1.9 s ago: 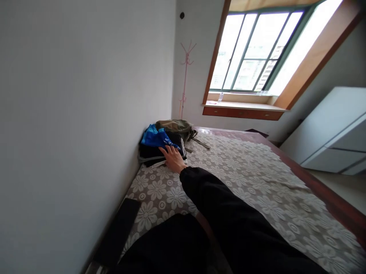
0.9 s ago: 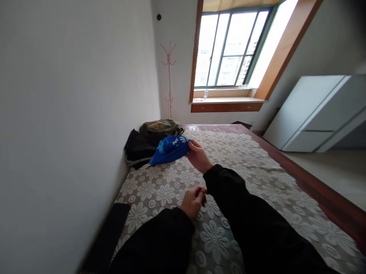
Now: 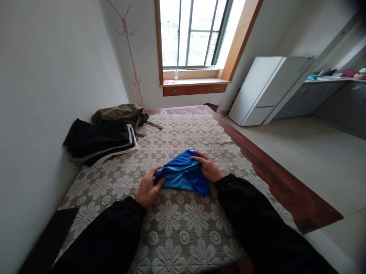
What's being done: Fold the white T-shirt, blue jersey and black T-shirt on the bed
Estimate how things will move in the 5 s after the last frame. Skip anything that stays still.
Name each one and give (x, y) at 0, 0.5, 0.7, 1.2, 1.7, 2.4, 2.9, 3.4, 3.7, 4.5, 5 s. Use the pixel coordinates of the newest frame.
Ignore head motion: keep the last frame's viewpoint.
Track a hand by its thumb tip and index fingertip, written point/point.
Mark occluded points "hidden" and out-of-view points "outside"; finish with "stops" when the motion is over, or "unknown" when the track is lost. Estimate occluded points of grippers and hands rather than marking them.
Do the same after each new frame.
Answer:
blue marathon jersey: (183, 172) (182, 192) (180, 184) (181, 187) (177, 188) (184, 178) (189, 173) (190, 172) (188, 173) (215, 239) (209, 239)
left hand: (165, 181)/(163, 169) (154, 174)/(155, 171) (155, 169)/(154, 168) (161, 173)/(159, 166) (168, 188)/(164, 167) (159, 175)/(155, 163) (149, 171)/(144, 161) (154, 170)/(150, 165) (155, 171)/(152, 167) outside (149, 211)/(149, 204)
right hand: (201, 167)/(191, 159) (203, 161)/(201, 164) (198, 160)/(197, 158) (196, 163)/(198, 157) (182, 202)/(173, 185) (206, 158)/(204, 156) (241, 147)/(234, 149) (239, 149)/(248, 145) (214, 156)/(206, 147) unknown

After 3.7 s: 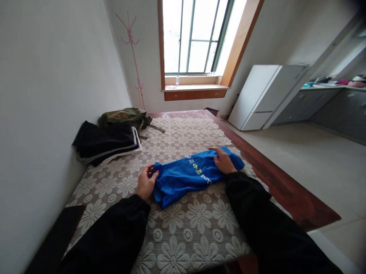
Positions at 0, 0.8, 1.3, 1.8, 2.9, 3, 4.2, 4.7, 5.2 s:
blue marathon jersey: (192, 174) (218, 228) (211, 234) (216, 242) (184, 207) (184, 208) (185, 203) (183, 207) (174, 209)
left hand: (160, 171)/(157, 167) outside (155, 208)/(154, 202) (151, 205)/(150, 209) (136, 147)/(135, 145) (140, 153)/(140, 149) (153, 167)/(151, 156) (141, 170)/(139, 163) (138, 189)/(140, 184)

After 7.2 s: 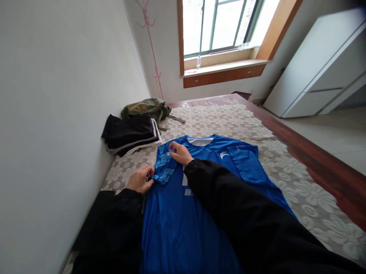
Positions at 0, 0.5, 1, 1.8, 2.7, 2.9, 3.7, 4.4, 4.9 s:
left hand: (151, 179)/(151, 178) (149, 179)/(155, 173) (149, 177)/(153, 175) (161, 185)/(166, 181) (158, 177)/(161, 176) (150, 173)/(150, 174) (151, 175)/(149, 179) (153, 180)/(151, 178) (149, 184)/(154, 174)
right hand: (173, 153)/(169, 150) (170, 152)/(167, 149) (170, 153)/(167, 148) (175, 154)/(170, 146) (182, 156)/(177, 148) (170, 154)/(166, 153) (163, 159)/(159, 155) (159, 162)/(160, 163) (180, 164)/(178, 155)

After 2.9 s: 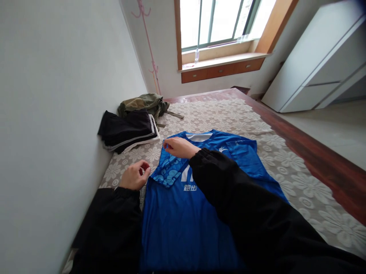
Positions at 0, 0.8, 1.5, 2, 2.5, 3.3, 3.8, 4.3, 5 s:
left hand: (149, 170)/(149, 170) (150, 171)/(148, 175) (152, 176)/(150, 175) (149, 181)/(153, 171) (140, 160)/(141, 167) (154, 164)/(155, 158) (145, 150)/(142, 149) (133, 148)/(133, 149) unknown
right hand: (169, 150)/(165, 149) (162, 156)/(158, 151) (158, 158)/(159, 159) (179, 160)/(177, 151) (175, 172)/(174, 170) (164, 160)/(151, 150) (170, 153)/(162, 147) (157, 163)/(160, 146) (157, 163)/(160, 147)

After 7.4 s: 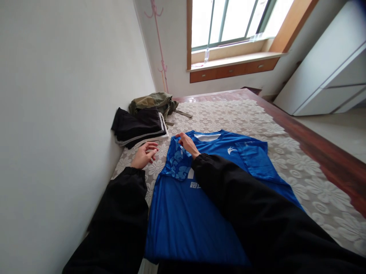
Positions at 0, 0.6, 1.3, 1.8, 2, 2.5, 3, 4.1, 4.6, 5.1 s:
left hand: (159, 150)/(159, 146) (161, 174)/(165, 169) (158, 174)/(158, 171) (156, 175)/(161, 176) (153, 172)/(157, 170) (154, 172)/(158, 176) (164, 177)/(168, 179) (160, 171)/(157, 172) (156, 170)/(156, 167) (157, 170)/(157, 167)
right hand: (179, 135)/(174, 137) (186, 147)/(178, 139) (180, 142)/(184, 142) (170, 138)/(173, 141) (173, 133)/(173, 138) (173, 139)/(172, 139) (173, 139)/(173, 139) (173, 137)/(173, 138) (173, 138)/(173, 139) (174, 135)/(171, 135)

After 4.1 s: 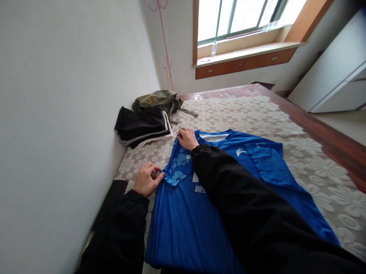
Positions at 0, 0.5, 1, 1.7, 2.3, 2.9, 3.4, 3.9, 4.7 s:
left hand: (163, 173)/(161, 173) (160, 171)/(159, 168) (160, 171)/(161, 168) (161, 170)/(160, 169) (160, 172)/(161, 170) (161, 173)/(161, 170) (161, 172)/(161, 169) (161, 172)/(161, 169) (166, 177)/(169, 171)
right hand: (178, 137)/(178, 137) (177, 138)/(177, 138) (178, 135)/(176, 134) (164, 171)/(165, 169) (179, 145)/(175, 142) (168, 154)/(163, 156) (181, 148)/(185, 149) unknown

